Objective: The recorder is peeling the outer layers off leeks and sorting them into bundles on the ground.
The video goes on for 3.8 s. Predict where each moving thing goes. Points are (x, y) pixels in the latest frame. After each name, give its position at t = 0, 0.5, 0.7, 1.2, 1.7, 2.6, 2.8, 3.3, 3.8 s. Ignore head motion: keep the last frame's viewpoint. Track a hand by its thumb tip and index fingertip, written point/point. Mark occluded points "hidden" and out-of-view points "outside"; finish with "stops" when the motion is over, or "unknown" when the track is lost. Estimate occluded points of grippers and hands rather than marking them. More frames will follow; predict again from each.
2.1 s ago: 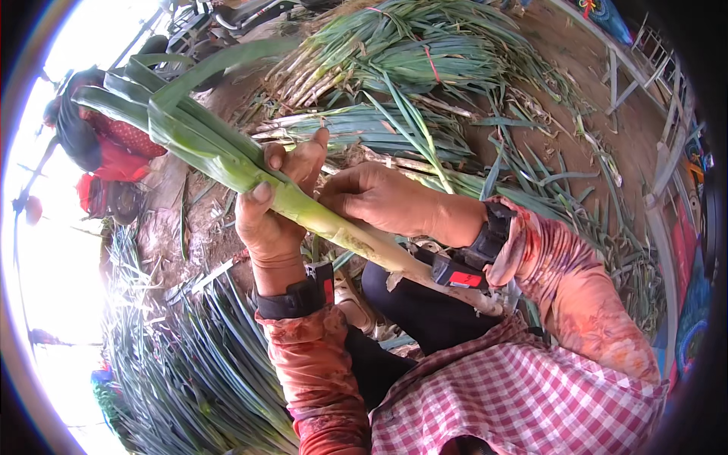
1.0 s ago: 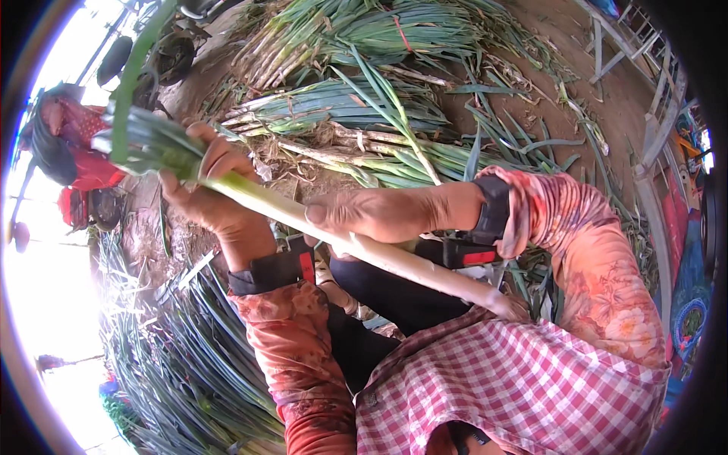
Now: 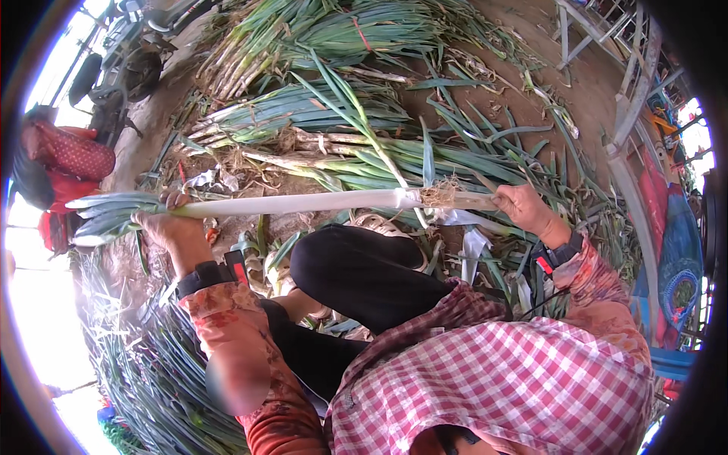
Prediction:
thick leek: (250, 206) (265, 215) (270, 215) (216, 224) (212, 235) (171, 246) (170, 243) (178, 239) (199, 236)
left hand: (132, 215)/(151, 196) (152, 209)/(166, 199) (151, 210)/(166, 200) (141, 220)/(148, 218) (142, 258)/(150, 258) (104, 258)/(106, 229) (105, 255)/(106, 225) (113, 230)/(121, 220) (118, 242)/(129, 242)
right hand: (495, 202)/(501, 204) (508, 219)/(514, 218) (507, 221)/(513, 220) (395, 229)/(387, 220) (542, 221)/(541, 219) (307, 224)/(297, 207) (308, 223)/(302, 208) (316, 232)/(313, 217) (412, 127)/(408, 128)

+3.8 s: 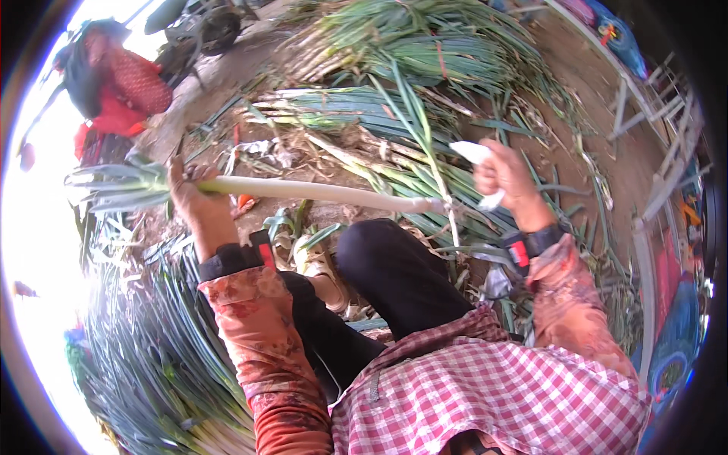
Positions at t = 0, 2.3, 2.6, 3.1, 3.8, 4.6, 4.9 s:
thick leek: (256, 187) (258, 402) hidden hidden hidden hidden hidden
slender leek: (427, 148) (427, 148) (427, 148) (436, 143) (333, 121) (279, 165) (263, 171)
left hand: (171, 160)/(182, 165) (252, 413)/(247, 415) (195, 373)/(197, 372) (180, 197)/(184, 192) (306, 118)/(317, 112) (193, 147)/(199, 150) (162, 176)/(173, 175)
right hand: (486, 154)/(483, 154) (489, 212)/(491, 216) (469, 217)/(474, 211) (445, 197)/(452, 197) (438, 208)/(421, 224) (466, 136)/(461, 151) (578, 208)/(574, 216)

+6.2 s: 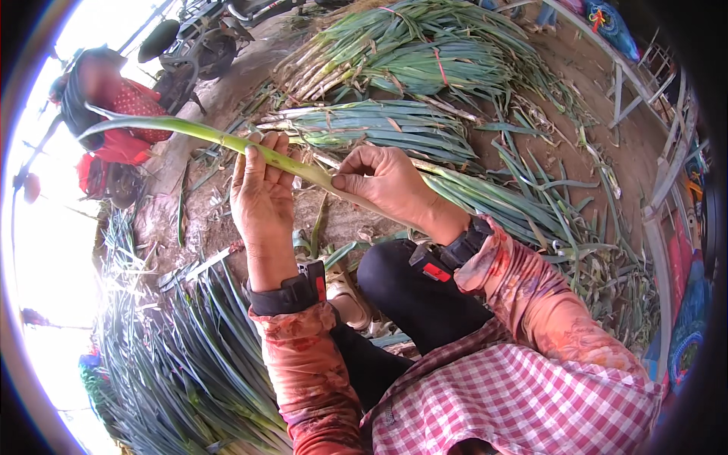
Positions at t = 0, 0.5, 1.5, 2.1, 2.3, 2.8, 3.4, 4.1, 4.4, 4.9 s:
slender leek: (279, 160) (288, 215) (277, 215) (277, 196) (255, 206) (251, 174) (264, 176) (256, 176) (253, 184) (251, 193)
left hand: (254, 151)/(264, 136) (186, 189)/(196, 180) (179, 204)/(188, 188) (203, 177)/(216, 176) (153, 216)/(186, 203) (238, 152)/(268, 168) (227, 165)/(242, 158) (211, 167)/(228, 148) (193, 178)/(227, 154) (186, 186)/(216, 171)
right hand: (338, 184)/(343, 182) (475, 157)/(478, 159) (401, 229)/(405, 227) (480, 170)/(483, 181) (519, 170)/(524, 175) (341, 220)/(345, 204) (346, 206)/(349, 180) (337, 176)/(343, 185) (358, 153)/(356, 170) (358, 208)/(353, 200)

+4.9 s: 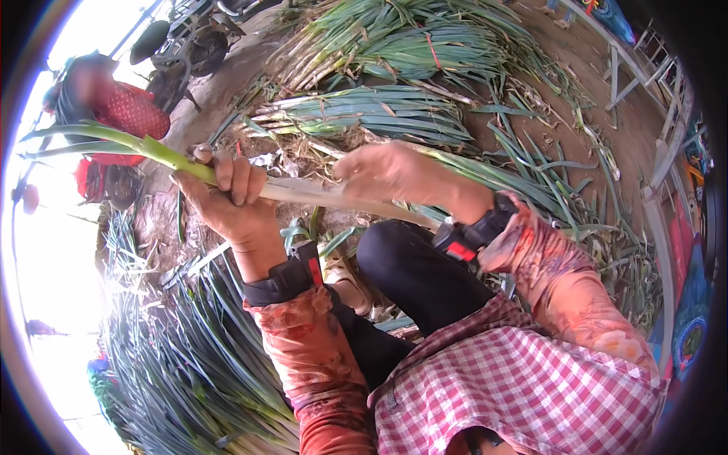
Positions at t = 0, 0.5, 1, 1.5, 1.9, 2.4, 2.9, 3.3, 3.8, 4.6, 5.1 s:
slender leek: (245, 183) (257, 196) (253, 185) (269, 204) (264, 197) (262, 156) (267, 147) (252, 142) (201, 222) hidden hidden
left hand: (178, 177)/(207, 160) (173, 172)/(197, 160) (178, 169)/(213, 169) (159, 199)/(187, 197) (168, 201)/(187, 193) (230, 148)/(243, 127) (258, 135)/(257, 136) (292, 139)/(300, 134) (232, 216)/(242, 216) (270, 305)/(284, 296) (320, 321)/(333, 324)
right hand: (351, 189)/(346, 183) (338, 200)/(337, 209) (338, 188)/(342, 189) (473, 138)/(473, 146) (501, 159)/(507, 145) (353, 173)/(354, 164) (346, 173)/(347, 154) (345, 157)/(344, 153) (483, 196)/(485, 201) (450, 234)/(456, 231) (399, 188)/(402, 173)

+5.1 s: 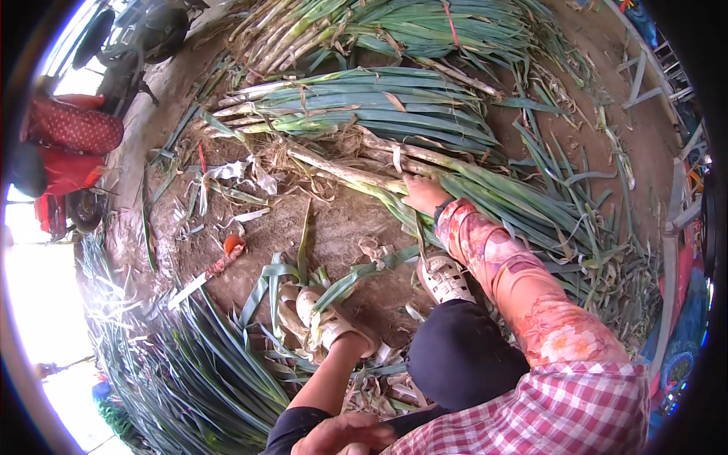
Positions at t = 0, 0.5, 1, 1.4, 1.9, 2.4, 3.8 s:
large leafy leek: (449, 180) (424, 74) (426, 94) (336, 230) (309, 239) (297, 324) (298, 307)
left hand: outside/(361, 454) (345, 433)/(353, 413) (305, 305)/(302, 246) (248, 253)/(241, 220) (242, 260)/(243, 229) (173, 313)/(180, 253) (190, 235)/(207, 215)
right hand: (406, 198)/(409, 178) (408, 59)/(419, 54) (547, 130)/(514, 114) (427, 301)/(429, 242) (405, 177)/(413, 173) (570, 198)/(571, 194) (349, 403)/(349, 378)

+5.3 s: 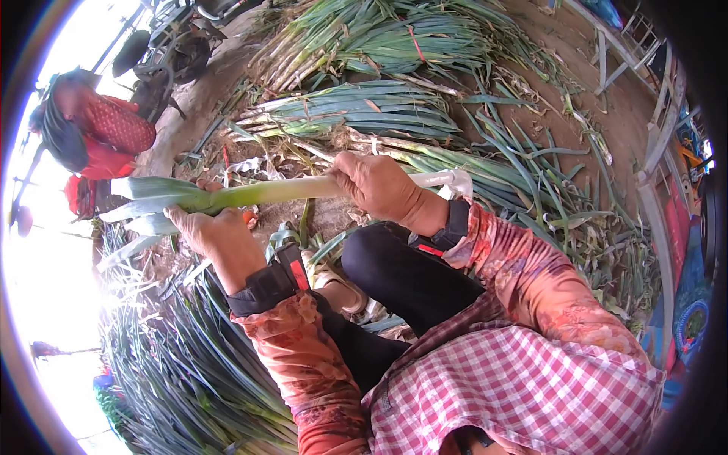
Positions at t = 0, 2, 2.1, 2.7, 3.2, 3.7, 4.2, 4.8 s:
large leafy leek: (267, 192) (286, 209) (275, 218) (278, 233) (254, 223) (253, 170) (273, 163) (144, 332)
left hand: (169, 207)/(183, 191) (147, 241)/(156, 224) (145, 241)/(154, 224) (133, 225)/(140, 223) (141, 224)/(159, 206) (294, 155)/(298, 160) (314, 146)/(317, 155) (87, 305)/(91, 306)
right hand: (337, 180)/(344, 174) (436, 170)/(430, 165) (444, 174)/(438, 169) (480, 174)/(473, 163) (491, 188)/(497, 180) (354, 208)/(359, 193) (380, 212)/(380, 198) (473, 188)/(468, 179)

